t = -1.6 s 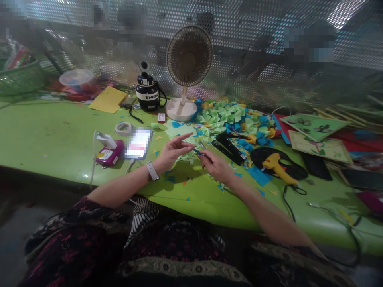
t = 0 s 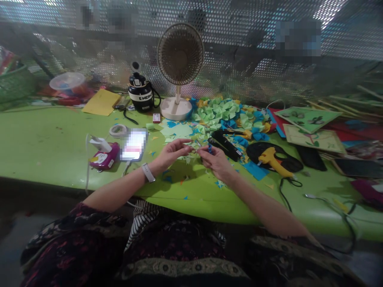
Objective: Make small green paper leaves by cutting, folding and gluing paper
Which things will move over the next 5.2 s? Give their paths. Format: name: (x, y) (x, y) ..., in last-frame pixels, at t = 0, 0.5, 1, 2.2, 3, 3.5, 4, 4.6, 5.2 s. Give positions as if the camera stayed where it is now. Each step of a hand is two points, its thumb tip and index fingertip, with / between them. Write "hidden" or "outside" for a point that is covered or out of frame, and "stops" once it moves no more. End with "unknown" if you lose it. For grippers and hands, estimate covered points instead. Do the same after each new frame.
small blue-handled craft tool: (210, 147) (215, 146) (202, 149) (200, 151) stops
left hand: (190, 150)/(193, 142) (193, 155)/(194, 154) (190, 148)/(191, 147) (190, 151)/(189, 151) (191, 153)/(191, 153) (188, 145)/(183, 149) (189, 147)/(187, 146) (188, 145)/(183, 149) (187, 145)/(185, 149)
right hand: (198, 151)/(200, 152) (201, 146)/(204, 149) (197, 150)/(200, 159) (196, 152)/(201, 162) (194, 154)/(195, 165) (194, 156)/(190, 150) stops

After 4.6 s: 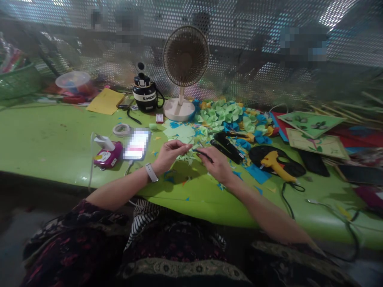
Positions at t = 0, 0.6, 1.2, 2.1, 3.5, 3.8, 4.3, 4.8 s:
small blue-handled craft tool: (202, 153) (201, 154) (202, 153) (202, 154) (199, 154) (199, 154) (203, 151) (215, 150)
small green paper leaf: (193, 147) (193, 147) (193, 147) (193, 147) (194, 151) (195, 151) (181, 135) (193, 148)
left hand: (191, 147)/(186, 150) (190, 146)/(187, 151) (191, 147)/(190, 148) (191, 146)/(188, 150) (193, 151)/(191, 152) (194, 152)/(190, 151) (181, 135)/(180, 136) (192, 150)/(188, 150)
right hand: (198, 156)/(193, 151) (197, 157)/(193, 152) (199, 155)/(195, 155) (197, 158)/(194, 150) (197, 157)/(193, 156) (198, 156)/(194, 158) (202, 152)/(198, 156) (209, 149)/(209, 150)

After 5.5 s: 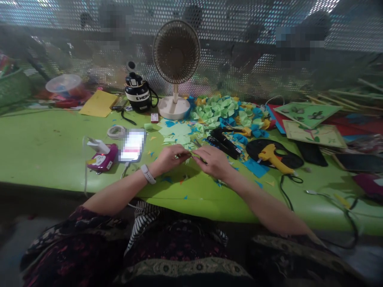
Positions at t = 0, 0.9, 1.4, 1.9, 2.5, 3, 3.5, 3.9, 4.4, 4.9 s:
yellow hot glue gun: (272, 157) (272, 157) (272, 157) (272, 157) (272, 156) (271, 156) (271, 154) (280, 145) (226, 162) (209, 165)
small green paper leaf: (190, 153) (175, 145) (175, 148) (174, 144) (176, 139) (167, 143) (168, 145) (168, 144) (177, 144) (176, 146)
left hand: (189, 156)/(191, 156) (175, 148)/(176, 145) (176, 154)/(174, 150) (176, 145)/(175, 145) (179, 143)/(176, 142) (173, 146)/(166, 144) (172, 146)/(166, 146) (171, 145)/(168, 146) (180, 147)/(175, 145) (180, 148)/(172, 147)
right hand: (194, 157)/(191, 154) (193, 167)/(191, 168) (207, 147)/(205, 148) (223, 137)/(222, 138) (246, 138)/(244, 137) (268, 161)/(273, 158) (267, 156)/(275, 151) (272, 148)/(276, 145) (223, 165)/(218, 158) (202, 161)/(202, 160)

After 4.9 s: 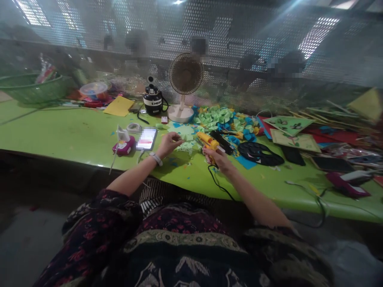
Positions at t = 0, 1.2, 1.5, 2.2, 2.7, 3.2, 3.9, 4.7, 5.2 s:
yellow hot glue gun: (209, 143) (201, 149) (201, 149) (201, 149) (201, 149) (200, 150) (225, 145) (259, 154) (259, 156)
right hand: (203, 149)/(203, 151) (191, 157)/(198, 161) (191, 156)/(199, 161) (191, 156)/(198, 160) (192, 155)/(198, 160) (192, 156)/(195, 159) (218, 153)/(225, 148) (252, 158)/(260, 154) (213, 153)/(211, 154)

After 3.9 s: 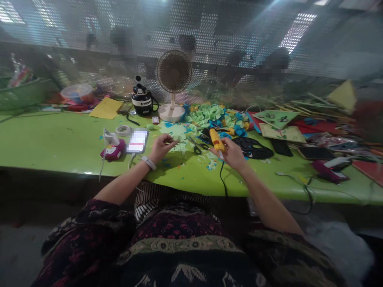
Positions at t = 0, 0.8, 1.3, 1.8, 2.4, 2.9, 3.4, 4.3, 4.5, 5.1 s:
yellow hot glue gun: (217, 142) (250, 149) stops
small green paper leaf: (177, 141) (177, 141) (177, 141) (176, 141) (177, 141) (187, 142) stops
left hand: (179, 143)/(172, 142) (179, 143)/(171, 142) (178, 142)/(171, 142) (179, 142)/(171, 142) (179, 138)/(175, 142) (190, 142)/(187, 144) stops
right hand: (211, 150)/(217, 145) (244, 153)/(251, 148) (207, 151)/(205, 152) (186, 155)/(185, 155) (185, 145)/(188, 145) (193, 136)/(195, 138) stops

